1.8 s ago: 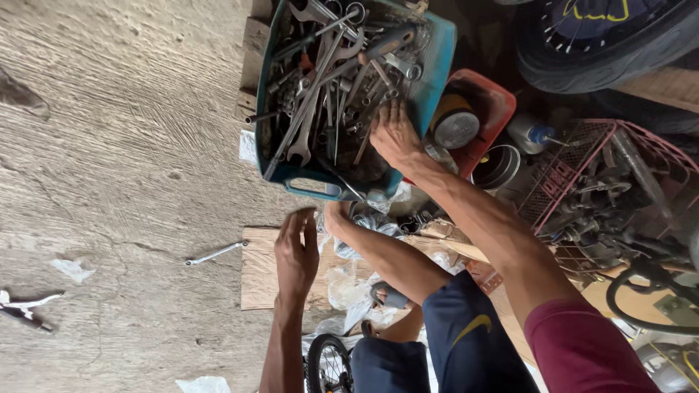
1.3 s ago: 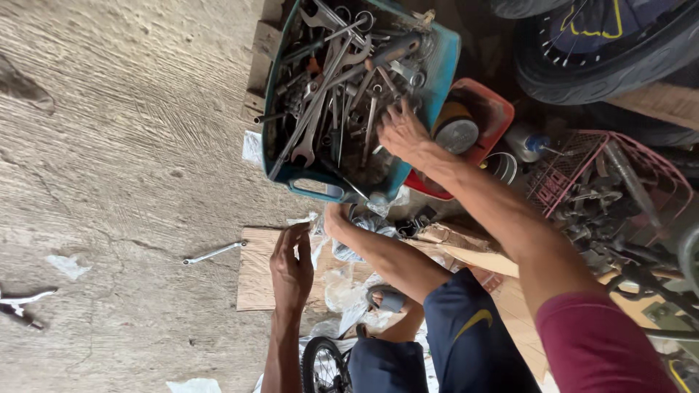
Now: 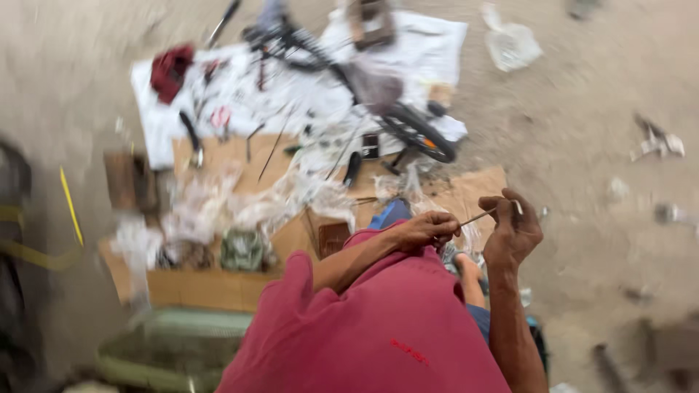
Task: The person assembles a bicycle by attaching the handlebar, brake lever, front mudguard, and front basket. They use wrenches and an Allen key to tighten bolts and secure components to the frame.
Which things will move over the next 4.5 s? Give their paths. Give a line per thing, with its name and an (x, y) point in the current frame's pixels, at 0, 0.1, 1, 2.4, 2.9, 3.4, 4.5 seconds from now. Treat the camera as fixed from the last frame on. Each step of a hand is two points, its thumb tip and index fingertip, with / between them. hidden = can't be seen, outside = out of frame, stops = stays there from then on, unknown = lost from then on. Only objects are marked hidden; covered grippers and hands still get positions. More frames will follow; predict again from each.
black children's bicycle: (344, 76) (344, 76) (344, 76) (344, 76) (359, 115) (335, 120) (336, 117)
metal Allen key: (481, 215) (454, 198) (379, 102) (229, 140) (235, 91) (203, 2) outside
left hand: (462, 221)/(464, 235) (434, 208)/(440, 220) (84, 184)/(85, 185) outside outside outside outside
right hand: (504, 198)/(507, 192) (484, 167)/(487, 165) (369, 81)/(373, 93) (242, 123)/(248, 133) (220, 93)/(222, 96) outside/(195, 5) outside

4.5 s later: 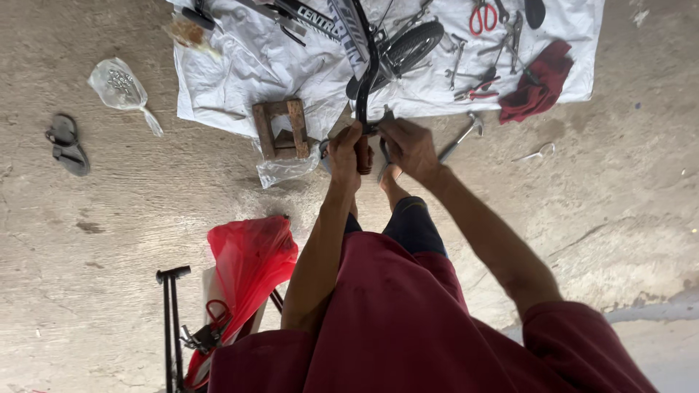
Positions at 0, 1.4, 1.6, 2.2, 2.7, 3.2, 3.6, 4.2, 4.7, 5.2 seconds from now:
metal Allen key: (377, 129) (394, 80) (430, 147) (401, 76) (382, 128) (365, 175) (388, 84) (400, 144) (431, 25) outside
left hand: (356, 123)/(366, 139) (360, 127)/(365, 135) (362, 128)/(367, 135) (360, 126)/(364, 135) (359, 128)/(364, 136) (363, 127)/(367, 133) (362, 124)/(367, 128) (336, 105)/(350, 108) outside outside
right hand: (382, 132)/(381, 126) (392, 50)/(396, 46) (432, 159)/(432, 137) (407, 58)/(409, 54) (317, 125)/(302, 110) (364, 213)/(353, 199) (385, 38)/(372, 24) (406, 146)/(402, 142) (441, 35)/(441, 32) outside

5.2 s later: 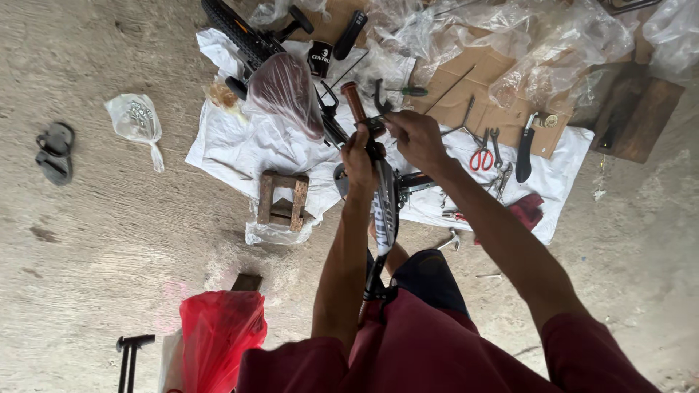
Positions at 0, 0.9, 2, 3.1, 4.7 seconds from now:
black children's bicycle: (341, 140) (340, 144) (342, 145) (341, 147) (320, 212)
metal Allen key: (384, 121) (392, 127) (374, 151) (429, 123) hidden
left hand: (360, 125)/(375, 126) (367, 134)/(382, 137) (359, 148)/(371, 144) (372, 137)/(386, 139) (247, 300)/(244, 295)
right hand: (387, 123)/(384, 113) (417, 134)/(396, 119) (347, 194)/(334, 190) (454, 113)/(456, 103) unknown

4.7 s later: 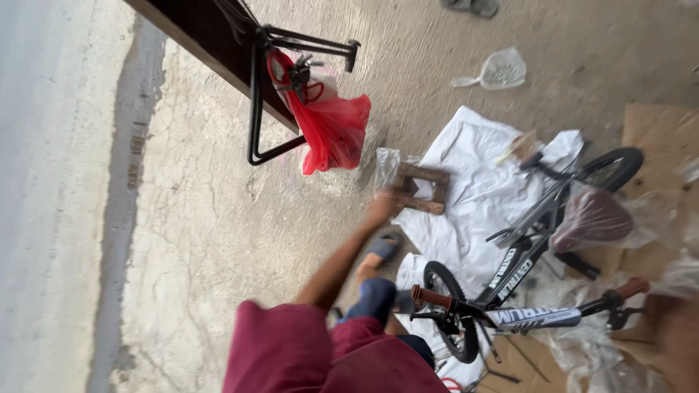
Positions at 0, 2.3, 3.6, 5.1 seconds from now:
black children's bicycle: (516, 267) (516, 267) (526, 296) (498, 253)
left hand: (412, 186)/(412, 182) (290, 91)/(278, 78) (484, 293)/(492, 282) (398, 305)/(401, 288)

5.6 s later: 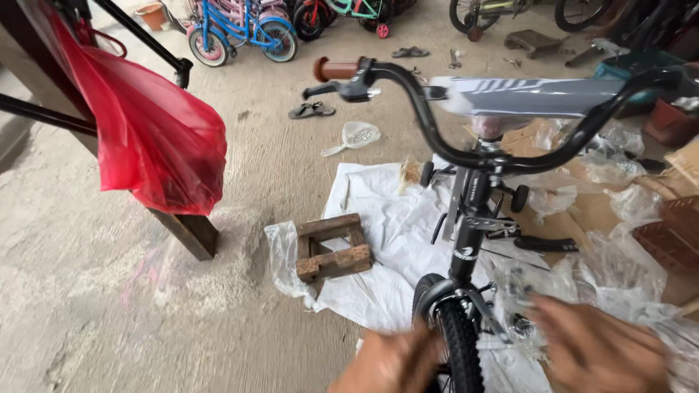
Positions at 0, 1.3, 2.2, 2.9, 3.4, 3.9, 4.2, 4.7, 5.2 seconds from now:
black children's bicycle: (472, 207) (451, 204) (452, 207) (450, 208) (442, 205) (430, 224) (430, 224) (433, 227) (441, 208)
black brake cable: hidden (400, 109) (403, 98) (404, 98) (395, 96) (363, 141) (369, 128) (346, 114) (390, 103)
left hand: (430, 355)/(430, 337) (375, 113)/(367, 87) (381, 115)/(375, 95) (379, 116)/(375, 97) (378, 123)/(362, 87) (350, 132)/(345, 128) (355, 121)/(346, 92) (354, 115)/(349, 93) (379, 113)/(372, 101)
right hand: (538, 320)/(544, 312) (420, 104)/(396, 99) (394, 114)/(391, 100) (394, 113)/(389, 101) (384, 112)/(393, 94) (373, 150)/(382, 159) (370, 130)/(381, 142) (344, 118)/(351, 139) (401, 99)/(396, 82)

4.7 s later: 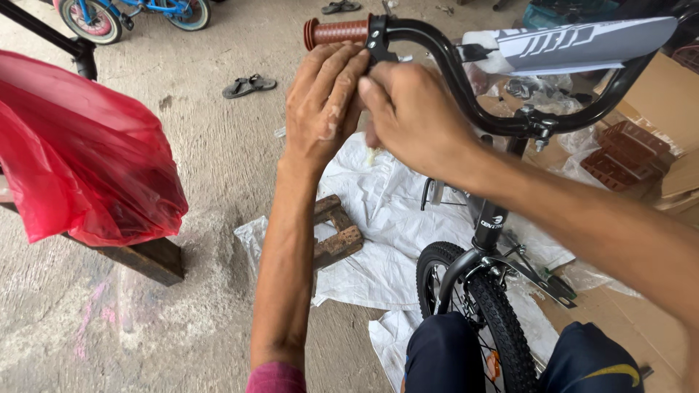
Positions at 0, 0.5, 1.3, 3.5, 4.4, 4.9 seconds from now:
black children's bicycle: (483, 196) (488, 173) (489, 170) (496, 177) (501, 175) (509, 187)
black brake cable: (366, 76) (426, 56) (431, 47) (437, 36) (404, 33) (449, 63)
left hand: (365, 77)/(362, 49) (401, 71)/(397, 56) (404, 63)/(403, 56) (398, 65)/(398, 52) (397, 81)/(389, 41) (380, 63)/(387, 63)
right hand: (366, 82)/(373, 108) (451, 47)/(442, 26) (467, 51)/(446, 34) unknown

